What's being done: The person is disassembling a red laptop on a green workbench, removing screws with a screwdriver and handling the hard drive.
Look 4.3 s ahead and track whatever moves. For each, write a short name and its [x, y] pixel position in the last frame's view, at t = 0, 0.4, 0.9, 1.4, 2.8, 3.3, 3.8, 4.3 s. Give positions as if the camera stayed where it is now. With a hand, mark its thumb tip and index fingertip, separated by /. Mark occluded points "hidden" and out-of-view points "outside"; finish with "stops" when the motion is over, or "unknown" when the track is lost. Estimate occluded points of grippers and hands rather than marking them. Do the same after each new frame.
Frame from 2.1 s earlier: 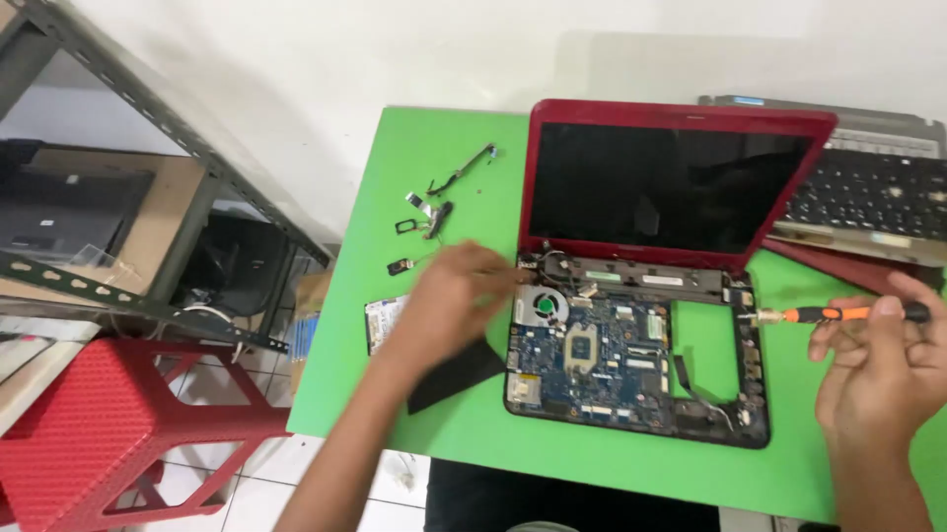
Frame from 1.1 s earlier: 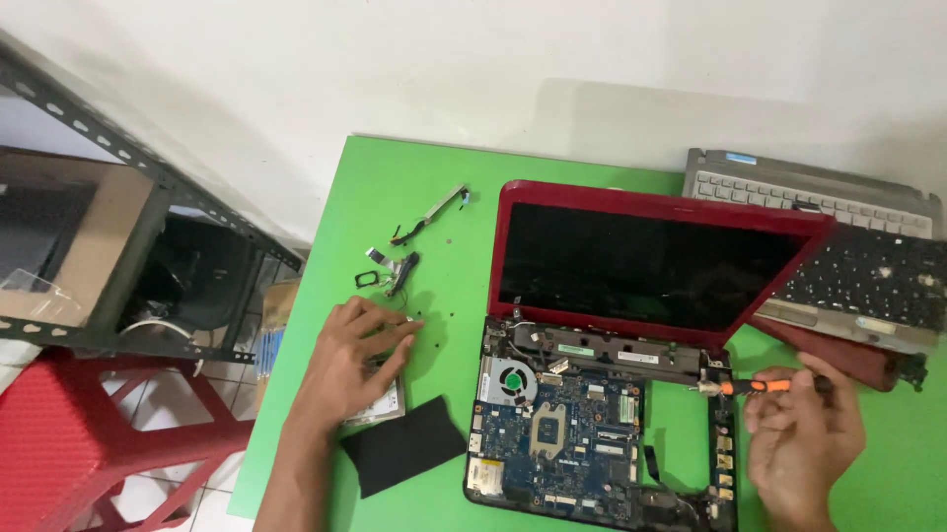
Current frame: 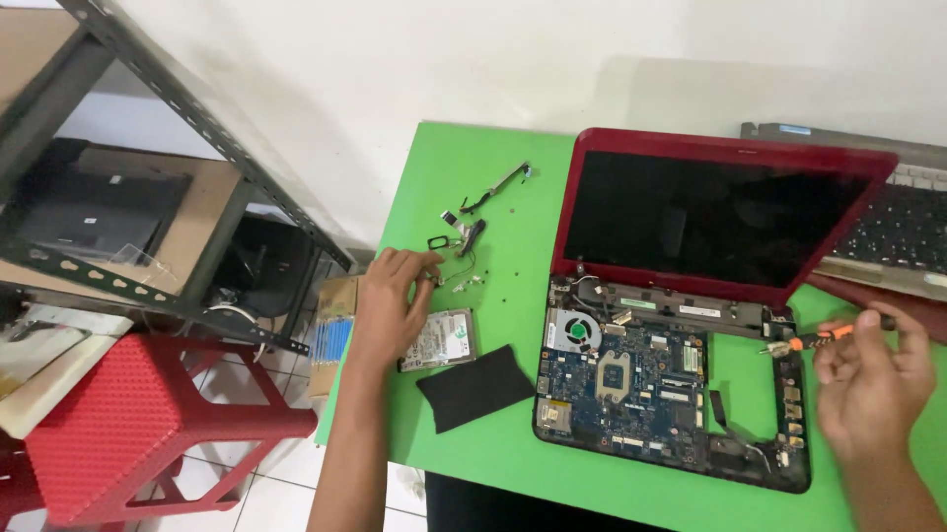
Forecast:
orange and black screwdriver: [829, 335] [810, 335] [792, 340] [801, 342] [800, 345] [797, 348] [795, 342] [794, 340]
laptop hard drive: [438, 338] [438, 338] [438, 338] [438, 338] [438, 357] [456, 401] [443, 376] [384, 338]
left hand: [425, 275]/[440, 262] [430, 284]/[448, 284] [433, 280]/[449, 280] [436, 289]/[455, 287] [436, 382]/[432, 319] [449, 424]/[452, 353] [438, 390]/[424, 332] [361, 358]/[369, 322]
right hand: [863, 314]/[868, 307] [859, 318]/[855, 311] [830, 325]/[836, 328] [839, 326]/[855, 322] [842, 336]/[850, 317] [843, 336]/[849, 321] [837, 335]/[848, 321] [836, 332]/[842, 318]

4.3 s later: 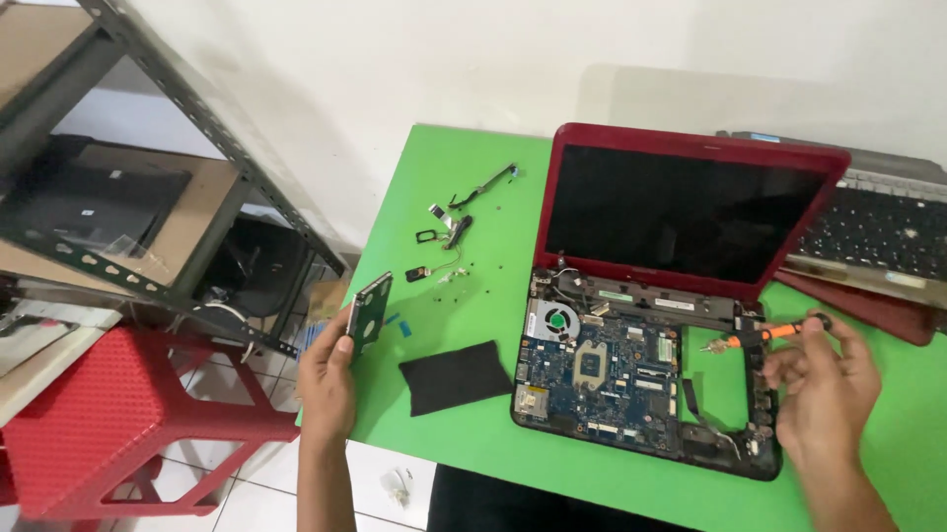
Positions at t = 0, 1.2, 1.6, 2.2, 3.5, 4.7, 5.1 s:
laptop hard drive: [368, 312] [355, 304] [370, 302] [370, 293] stops
left hand: [347, 337]/[357, 306] [376, 321]/[332, 310] [398, 321]/[341, 305] [500, 227]/[509, 224] [464, 258]/[468, 244] [408, 294]/[425, 291] [423, 300]/[431, 299]
right hand: [807, 325]/[814, 313] [804, 325]/[819, 313] [806, 326]/[818, 311] [800, 320]/[811, 306] [822, 321]/[810, 315] [827, 323]/[809, 321] [802, 350]/[793, 345]

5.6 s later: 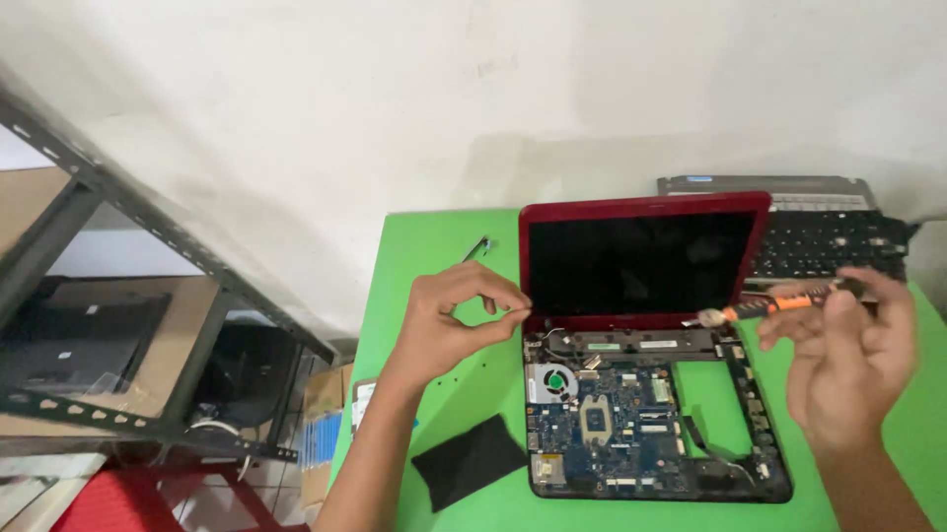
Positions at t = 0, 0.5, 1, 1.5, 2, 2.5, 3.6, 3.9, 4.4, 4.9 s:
orange and black screwdriver: [775, 304] [801, 253] [776, 251] [795, 279] [787, 265] [770, 244] [770, 245] [859, 325] [865, 459] [839, 444]
tiny screw: [528, 309] [638, 262] [623, 256] [621, 272] [627, 265] [620, 268] [629, 265] hidden hidden hidden
left hand: [526, 312]/[523, 312] [615, 266]/[589, 228] [608, 264]/[585, 224] [614, 275]/[582, 228] [622, 269]/[620, 251] [622, 267]/[614, 232] [629, 266]/[638, 231] [684, 350]/[689, 277] [728, 466]/[755, 449] [727, 467]/[757, 450]
right hand: [839, 295]/[849, 278] [945, 237]/[939, 200] [906, 234]/[914, 198] [924, 283]/[930, 238] [882, 250]/[920, 227] [886, 218]/[883, 191] [863, 222]/[888, 202] [944, 313]/outside [907, 457]/[931, 437] [865, 440]/[885, 422]

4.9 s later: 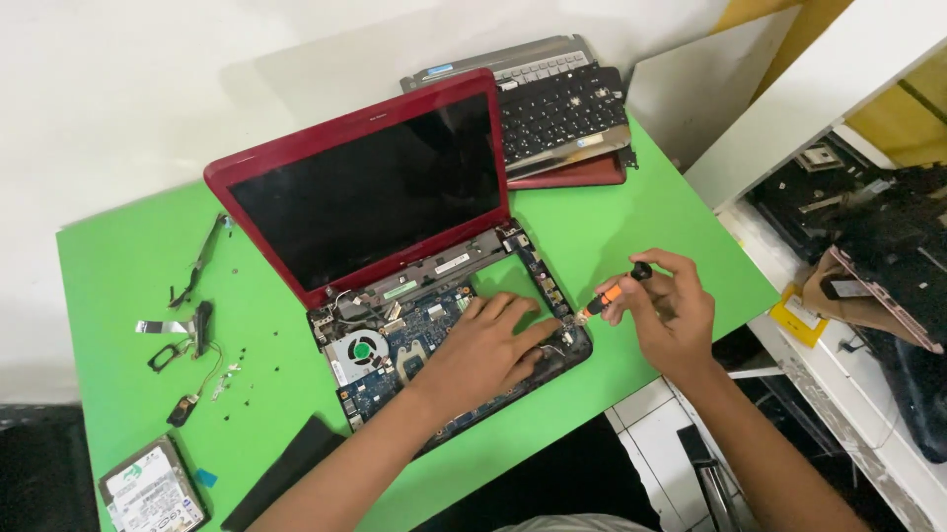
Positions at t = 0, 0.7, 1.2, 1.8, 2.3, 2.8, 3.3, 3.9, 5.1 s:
orange and black screwdriver: [610, 294] [608, 298] [607, 302] [599, 306] [593, 304] [602, 304] stops
right hand: [625, 283]/[635, 260] [624, 286]/[633, 263] [622, 289]/[629, 267] [603, 305]/[598, 279] [583, 301]/[562, 271] [601, 301]/[589, 269] [602, 304]/[589, 285] [611, 309]/[612, 271] [595, 307]/[623, 267]

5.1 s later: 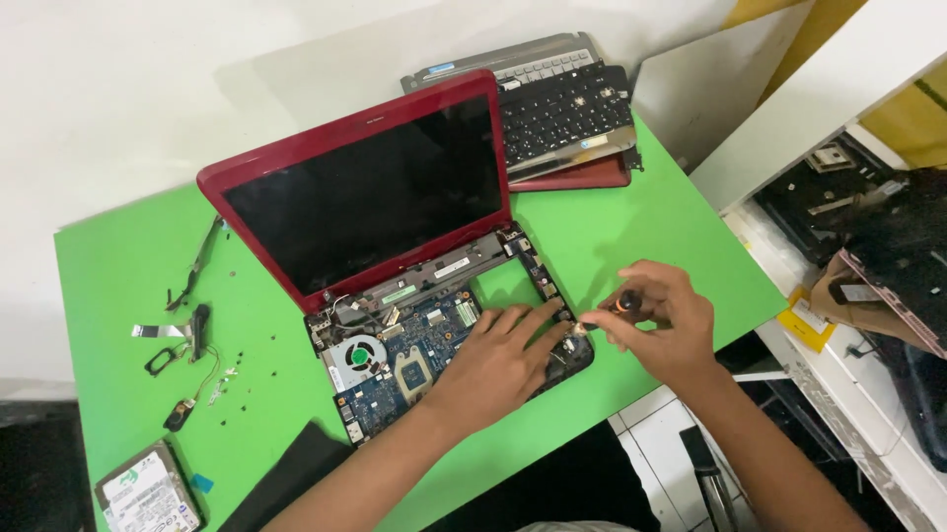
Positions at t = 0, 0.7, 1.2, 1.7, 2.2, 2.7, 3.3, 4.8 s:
orange and black screwdriver: [608, 313] [600, 315] [620, 300] [599, 245] [593, 254] [615, 237] [607, 240] [609, 233]
narrow port circuit board with ribbon cable: [559, 307] [559, 307] [559, 307] [559, 307] [559, 307] [559, 307] [564, 306] [525, 308]
left hand: [546, 357]/[569, 324] [547, 357]/[567, 328] [553, 342]/[557, 332] [335, 372]/[346, 344] [260, 436]/[262, 421] [274, 427]/[283, 406] [544, 360]/[547, 361] [503, 270]/[520, 277]
right hand: [598, 315]/[626, 275] [600, 314]/[591, 286] [653, 281]/[648, 262] [621, 234]/[620, 212] [615, 248]/[616, 226] [647, 222]/[648, 208] [636, 224]/[633, 211] [640, 216]/[636, 206]

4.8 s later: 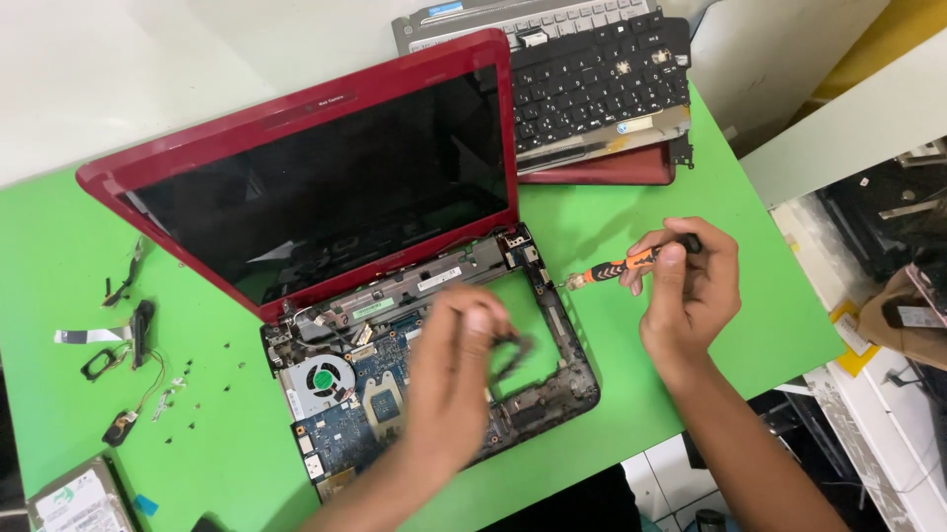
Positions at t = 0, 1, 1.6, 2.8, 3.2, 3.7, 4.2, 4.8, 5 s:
orange and black screwdriver: [629, 263] [610, 276] [537, 344] [417, 466] [448, 359] [456, 338] [456, 332] [479, 309] [561, 289]
narrow port circuit board with ribbon cable: [511, 356] [443, 331] [404, 360] [298, 422] [366, 314] [396, 298] [419, 261] [435, 243] [508, 242]
left hand: [483, 318]/[506, 325] [374, 263]/[395, 263] [310, 256]/[313, 260] outside/[83, 461] [323, 363]/[308, 345] [339, 373]/[331, 343] [108, 393]/[155, 358] [176, 439]/[177, 425] [181, 428]/[176, 425]
right hand: [674, 249]/[670, 231] [653, 257]/[647, 234] [549, 283]/[534, 271] [349, 419]/[331, 421] [391, 313]/[384, 306] [401, 284]/[408, 292] [413, 259]/[425, 272] [441, 245]/[437, 249] [517, 221]/[515, 211]

